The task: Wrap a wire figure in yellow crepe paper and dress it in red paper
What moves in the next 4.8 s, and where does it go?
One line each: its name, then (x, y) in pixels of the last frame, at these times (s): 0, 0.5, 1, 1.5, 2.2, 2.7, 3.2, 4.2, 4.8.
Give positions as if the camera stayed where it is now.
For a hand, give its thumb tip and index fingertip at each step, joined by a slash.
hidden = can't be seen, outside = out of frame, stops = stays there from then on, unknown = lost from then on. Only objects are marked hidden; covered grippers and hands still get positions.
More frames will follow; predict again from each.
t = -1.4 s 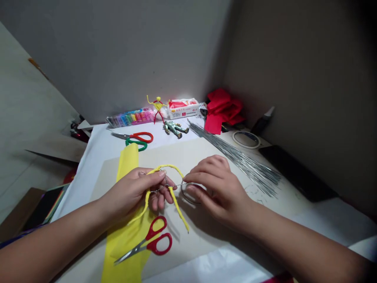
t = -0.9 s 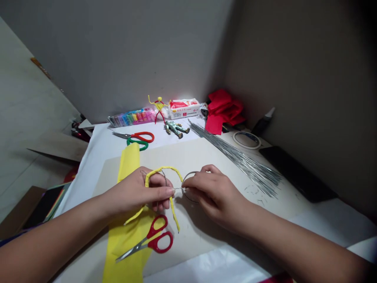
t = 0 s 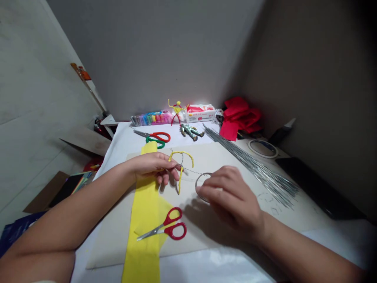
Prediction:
wire figure partly wrapped in yellow: (180, 165) (176, 162) (175, 160) (179, 161) (186, 163) (191, 166) (187, 171) (183, 171) (185, 180)
small yellow crepe paper piece: (163, 215) (163, 215) (160, 210) (185, 171) (201, 173) (209, 177) (204, 186) (204, 189) (207, 205)
small red-handled scissors: (163, 228) (163, 228) (162, 226) (165, 216) stops
left hand: (179, 165)/(180, 174) (174, 160)/(176, 167) (174, 161)/(176, 167) unknown
right hand: (208, 199)/(195, 191) (175, 227)/(164, 218) (164, 201)/(164, 205) (192, 170)/(191, 162) (216, 174)/(206, 172) (218, 176)/(208, 174) (215, 186)/(202, 181) (215, 193)/(197, 170) (208, 200)/(196, 188)

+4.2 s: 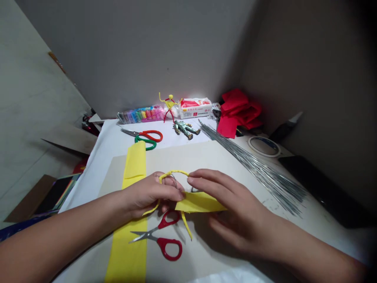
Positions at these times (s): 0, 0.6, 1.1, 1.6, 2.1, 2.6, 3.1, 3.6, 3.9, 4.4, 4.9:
wire figure partly wrapped in yellow: (174, 181) (176, 195) (178, 187) (180, 193) (178, 190) (179, 193) (179, 196) (183, 207) (182, 210) (176, 190) (178, 187)
small yellow crepe paper piece: (200, 203) (205, 227) (204, 214) (204, 207) (191, 208) (190, 217) (205, 222) (212, 250) (210, 258) (204, 212) (191, 208)
left hand: (183, 198)/(182, 198) (183, 221)/(182, 211) (189, 226)/(183, 211) (190, 227)/(185, 220) (188, 225)/(178, 215) (189, 203)/(187, 207) (192, 212)/(186, 220) (192, 229)/(183, 234) (192, 237)/(188, 241) (190, 201)/(185, 212) (191, 200)/(188, 207)
right hand: (213, 211)/(190, 185) (205, 224)/(189, 208) (204, 215)/(193, 201) (207, 207)/(194, 210) (199, 212)/(187, 203) (203, 220)/(188, 209) (211, 192)/(196, 186) (206, 214)/(193, 209) (199, 197)/(201, 204) (209, 215)/(201, 192) (201, 206)/(188, 201)

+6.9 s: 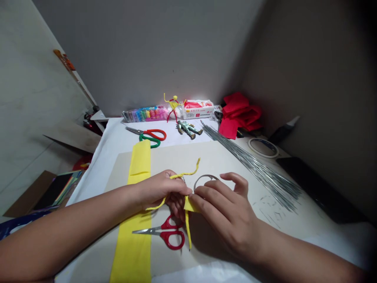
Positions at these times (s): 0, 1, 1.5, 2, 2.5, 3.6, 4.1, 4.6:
small yellow crepe paper piece: (191, 204) (203, 191) (195, 198) (190, 204) (207, 194) (203, 192) (204, 191) (192, 190)
left hand: (191, 193)/(186, 200) (191, 189)/(194, 200) (186, 184)/(186, 204) (186, 191)/(184, 201) (187, 196)/(190, 208) (192, 202)/(193, 211) (189, 201)/(188, 211) (190, 202)/(190, 209)
right hand: (205, 203)/(192, 200) (201, 191)/(196, 195) (207, 194)/(194, 193) (204, 202)/(190, 198) (200, 195)/(197, 196) (197, 189)/(197, 182) (210, 209)/(201, 200) (208, 200)/(195, 196)

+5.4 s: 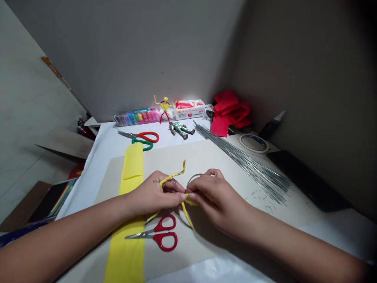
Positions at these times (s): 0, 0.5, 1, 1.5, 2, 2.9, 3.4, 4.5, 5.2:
small yellow crepe paper piece: (190, 200) (198, 197) (189, 202) (196, 193) (192, 190) (197, 189) (192, 187) (183, 186) (185, 191)
left hand: (187, 197)/(187, 200) (180, 192)/(178, 196) (182, 197)/(182, 200) (180, 197)/(185, 202) (187, 202)/(187, 197) (188, 197)/(185, 206) (183, 196)/(182, 202) (179, 194)/(167, 201) (188, 202)/(193, 178)
right hand: (191, 194)/(189, 202) (190, 206)/(182, 191) (197, 196)/(186, 196) (197, 193)/(187, 198) (195, 190)/(189, 194) (191, 190)/(189, 198) (195, 179)/(193, 185) (192, 201)/(181, 196) (190, 194)/(185, 195)

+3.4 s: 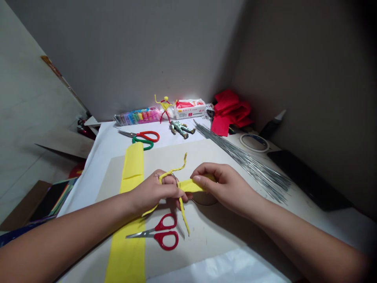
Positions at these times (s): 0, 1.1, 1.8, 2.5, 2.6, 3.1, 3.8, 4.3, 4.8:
wire figure partly wrapped in yellow: (176, 182) (173, 182) (177, 184) (178, 189) (178, 189) (177, 186) (174, 181) (177, 183) (179, 181)
small yellow crepe paper piece: (193, 186) (184, 185) (185, 189) (194, 202) (194, 203) (191, 202) (185, 197) (197, 188) (199, 186)
left hand: (184, 194)/(183, 201) (180, 193)/(168, 200) (189, 201)/(194, 177) (189, 208)/(183, 204) (188, 210)/(184, 205) (186, 198)/(185, 201) (179, 192)/(179, 195) (188, 198)/(185, 201) (192, 197)/(188, 198)
right hand: (196, 178)/(194, 184) (193, 200)/(182, 195) (191, 193)/(186, 194) (195, 196)/(192, 195) (194, 196)/(194, 193) (193, 194)/(195, 193) (196, 193)/(184, 194) (189, 189)/(189, 197) (191, 187)/(190, 194)

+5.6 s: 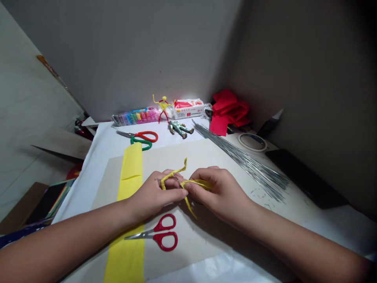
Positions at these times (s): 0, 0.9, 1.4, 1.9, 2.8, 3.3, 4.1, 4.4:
wire figure partly wrapped in yellow: (178, 181) (170, 176) (172, 178) (174, 181) (177, 183) (178, 179) stops
small yellow crepe paper piece: (199, 184) (187, 177) (182, 182) (184, 193) (198, 193) (198, 190) (201, 190) (201, 190)
left hand: (188, 192)/(184, 199) (179, 186)/(177, 190) (180, 190)/(175, 196) (188, 194)/(185, 192) (187, 195)/(185, 188) (184, 187)/(184, 186) (184, 187)/(178, 195) (184, 189)/(177, 198)
right hand: (188, 184)/(190, 193) (192, 189)/(185, 188) (191, 187)/(185, 189) (188, 188)/(186, 190) (195, 190)/(193, 190) (192, 186)/(189, 190) (193, 189)/(186, 190) (191, 187)/(186, 190)

